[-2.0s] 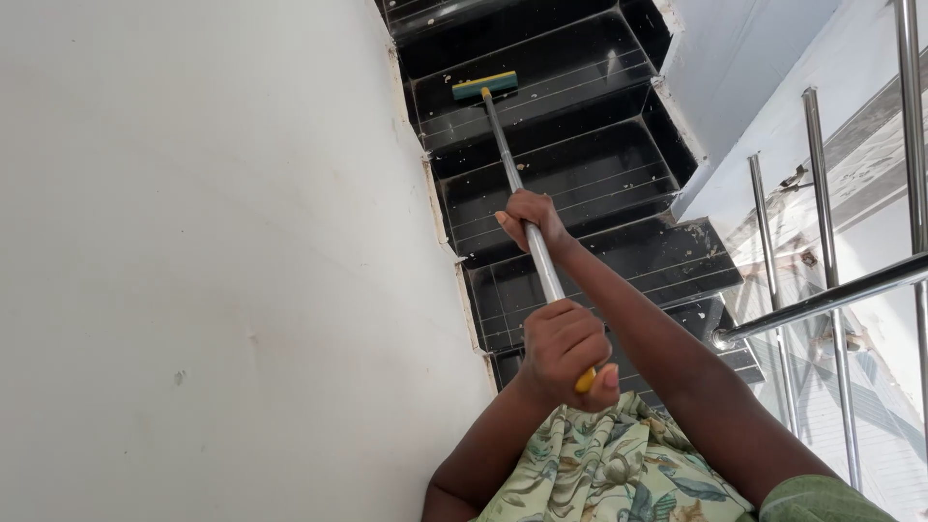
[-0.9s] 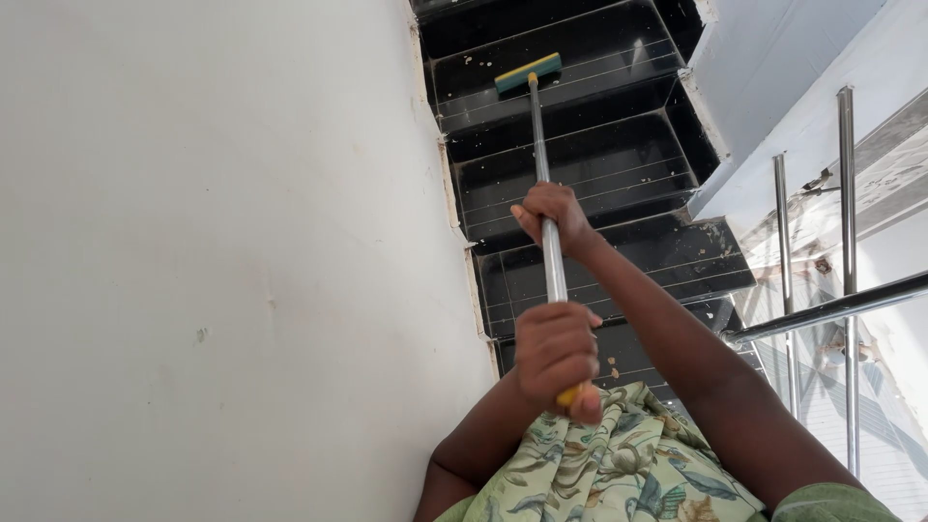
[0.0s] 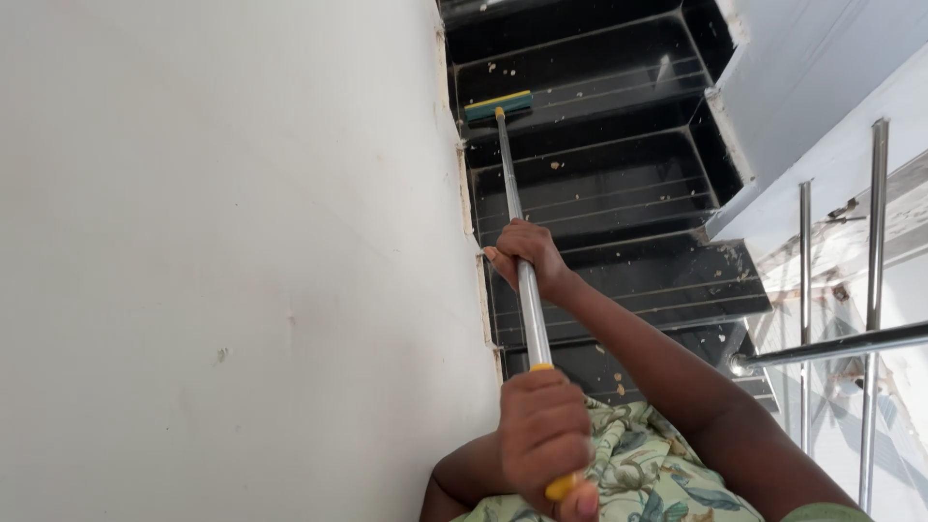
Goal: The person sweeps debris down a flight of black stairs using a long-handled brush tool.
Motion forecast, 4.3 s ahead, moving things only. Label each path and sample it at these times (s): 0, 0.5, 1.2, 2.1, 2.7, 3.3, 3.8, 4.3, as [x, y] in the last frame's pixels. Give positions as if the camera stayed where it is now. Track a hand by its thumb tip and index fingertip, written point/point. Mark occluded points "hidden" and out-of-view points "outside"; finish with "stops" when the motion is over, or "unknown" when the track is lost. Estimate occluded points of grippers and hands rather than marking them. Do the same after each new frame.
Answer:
long-handled brush with green and yellow head: [512, 193] [509, 172] [516, 192] [530, 180] [523, 178] [535, 162] [557, 185] [608, 177]
left hand: [592, 463]/[578, 452] [601, 370]/[588, 367] [599, 477]/[584, 443] [626, 421]/[611, 398] [621, 403]/[607, 389] [614, 375]/[600, 368] [607, 485]/[594, 465] [636, 420]/[625, 415]
right hand: [492, 251]/[522, 265] [491, 218]/[518, 232] [498, 249]/[527, 263] [508, 226]/[540, 241] [503, 221]/[535, 239] [514, 202]/[538, 221] [528, 245]/[552, 265] [573, 226]/[598, 249]

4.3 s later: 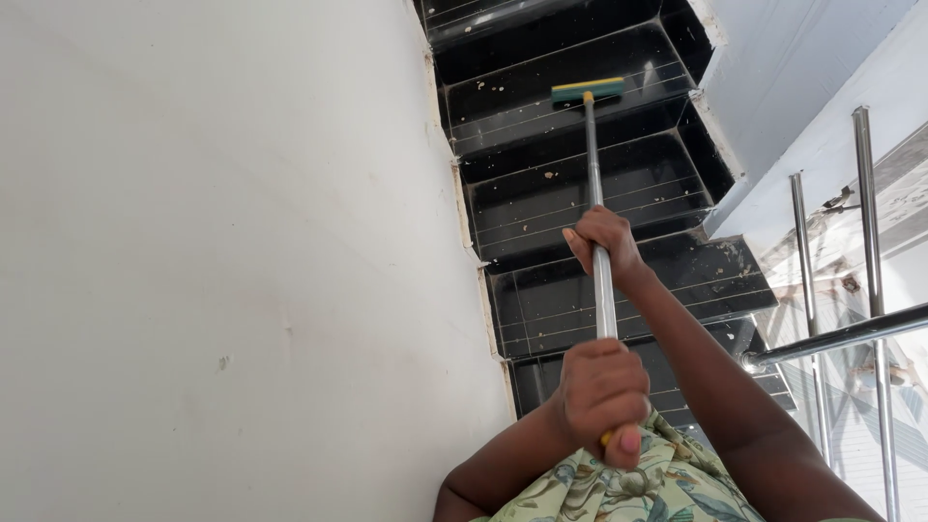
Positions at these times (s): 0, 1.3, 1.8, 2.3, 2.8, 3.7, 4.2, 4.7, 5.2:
long-handled brush with green and yellow head: [594, 181] [625, 188] [599, 180] [586, 180] [598, 156] [613, 186] [589, 207] [582, 204] [577, 185]
left hand: [640, 416]/[630, 411] [625, 431]/[618, 433] [633, 382]/[626, 385] [663, 367]/[656, 366] [630, 333]/[622, 340] [607, 415]/[609, 418] [589, 470]/[593, 461] [625, 462]/[617, 457] [650, 402]/[636, 404]
right hand: [566, 231]/[592, 251] [581, 234]/[603, 256] [566, 228]/[584, 244] [568, 221]/[586, 237] [567, 203]/[586, 217] [570, 236]/[594, 257] [551, 260]/[578, 279] [551, 253]/[575, 271] [553, 232]/[577, 250]

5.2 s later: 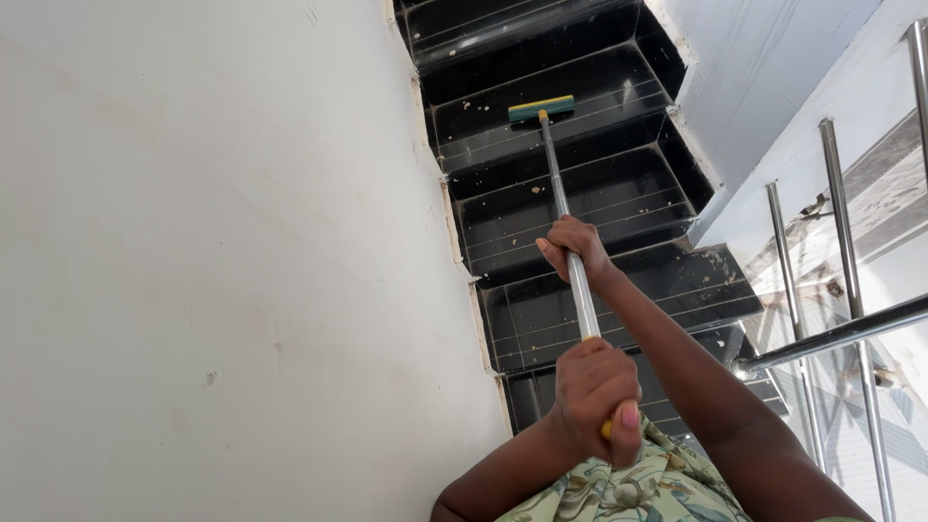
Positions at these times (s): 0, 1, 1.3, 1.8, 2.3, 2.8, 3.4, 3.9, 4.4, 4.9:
long-handled brush with green and yellow head: [560, 194] [546, 181] [546, 194] [551, 197] [557, 188] [561, 189] [565, 194] [582, 174] [592, 176] [595, 191]
left hand: [635, 407]/[622, 409] [641, 381]/[634, 377] [625, 444]/[612, 440] [615, 446]/[604, 442] [649, 422]/[635, 423] [648, 389]/[637, 393] [642, 424]/[626, 423] [623, 365]/[617, 368] [630, 370]/[622, 374] [635, 436]/[621, 436]
right hand: [540, 241]/[564, 258] [531, 224]/[556, 243] [525, 248]/[552, 266] [528, 247]/[554, 266] [540, 235]/[567, 255] [545, 231]/[569, 249] [547, 238]/[571, 257] [557, 212]/[577, 230] [562, 218]/[584, 237] [560, 238]/[585, 259]

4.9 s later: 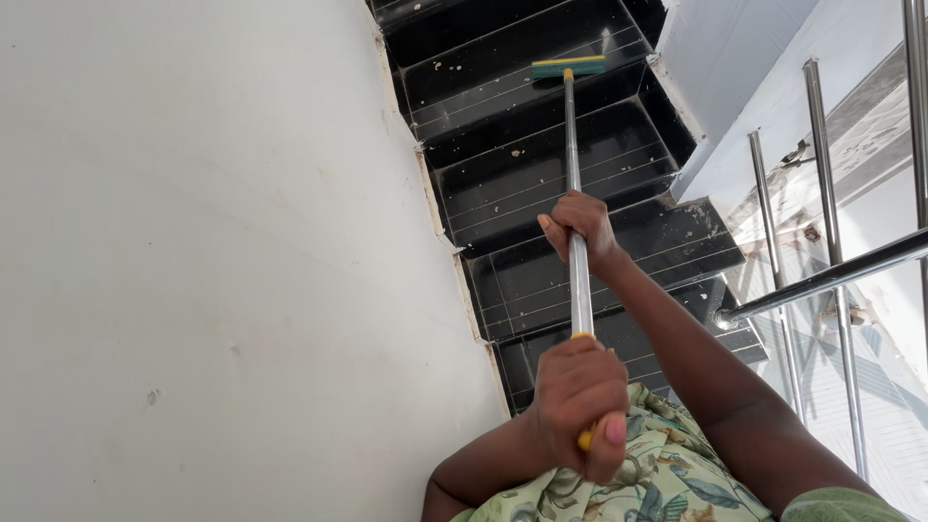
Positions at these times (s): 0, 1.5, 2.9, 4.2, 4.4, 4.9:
long-handled brush with green and yellow head: [573, 165] [527, 159] [499, 150] [551, 165] [548, 151] [546, 149]
left hand: [619, 418]/[606, 419] [642, 352]/[632, 354] [580, 318]/[579, 329] [611, 387]/[605, 386] [645, 323]/[645, 322] [595, 349]/[590, 356]
right hand: [542, 216]/[568, 236] [517, 202]/[537, 214] [491, 192]/[504, 199] [525, 214]/[543, 226] [537, 196]/[557, 207] [524, 197]/[545, 211]

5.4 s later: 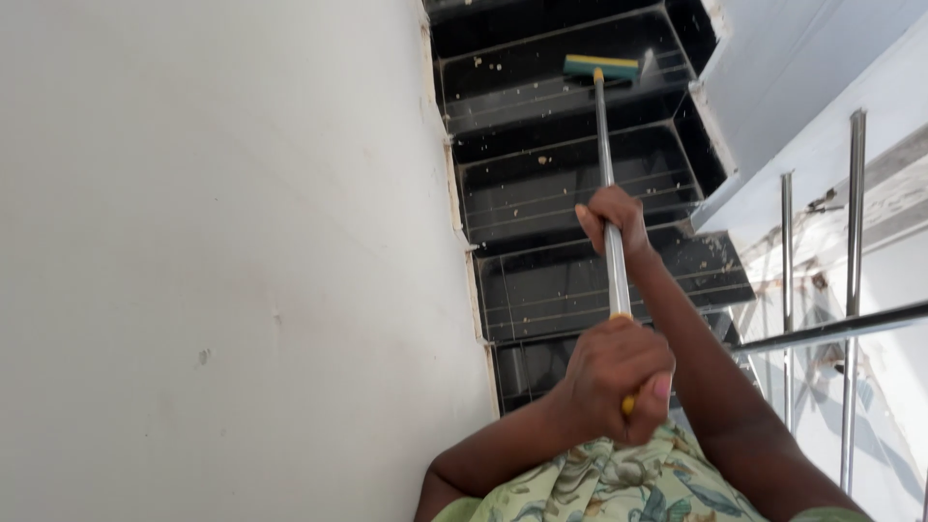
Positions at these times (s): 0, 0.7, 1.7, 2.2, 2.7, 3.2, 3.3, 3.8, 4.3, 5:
long-handled brush with green and yellow head: [606, 162] [613, 136] [641, 144] [648, 157] [660, 173] [668, 181] [679, 190] [653, 183] [626, 154] [591, 145]
left hand: [659, 380]/[658, 382] [651, 347]/[646, 352] [646, 359]/[644, 365] [671, 361]/[667, 370] [686, 396]/[680, 404] [679, 404]/[664, 413] [686, 422]/[671, 427] [631, 384]/[617, 389] [535, 301]/[547, 317] [402, 240]/[423, 262]
right hand: [580, 206]/[596, 223] [580, 180]/[597, 197] [602, 186]/[622, 206] [616, 197]/[632, 215] [623, 215]/[638, 235] [622, 222]/[635, 240] [628, 228]/[642, 249] [598, 224]/[611, 240] [566, 186]/[576, 201] [512, 169]/[523, 185]

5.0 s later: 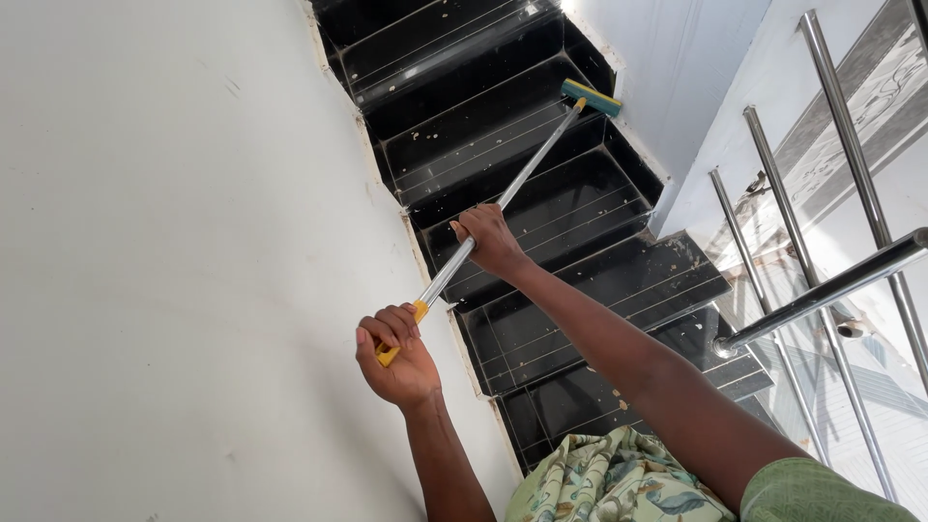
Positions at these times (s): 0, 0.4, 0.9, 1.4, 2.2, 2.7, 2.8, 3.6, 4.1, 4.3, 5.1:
long-handled brush with green and yellow head: [515, 186] [490, 170] [520, 182] [534, 206] [621, 173] [707, 134] [723, 131] [725, 173] [661, 202] stops
left hand: [360, 331]/[387, 345] [434, 318]/[458, 336] [535, 358]/[532, 371] [670, 445]/[634, 433] [847, 340]/[830, 347] outside/[897, 227] outside outside [756, 239]/[742, 233] [739, 226]/[718, 245] [765, 192]/[739, 217]
right hand: [455, 222]/[469, 234] [455, 216]/[472, 221] [498, 243]/[522, 252] [530, 276]/[559, 278] [620, 221]/[618, 216] [777, 189]/[763, 183] [812, 181]/[789, 168] [852, 255]/[835, 239] [798, 347]/[773, 317] [764, 343]/[737, 328] [926, 297]/[889, 306]

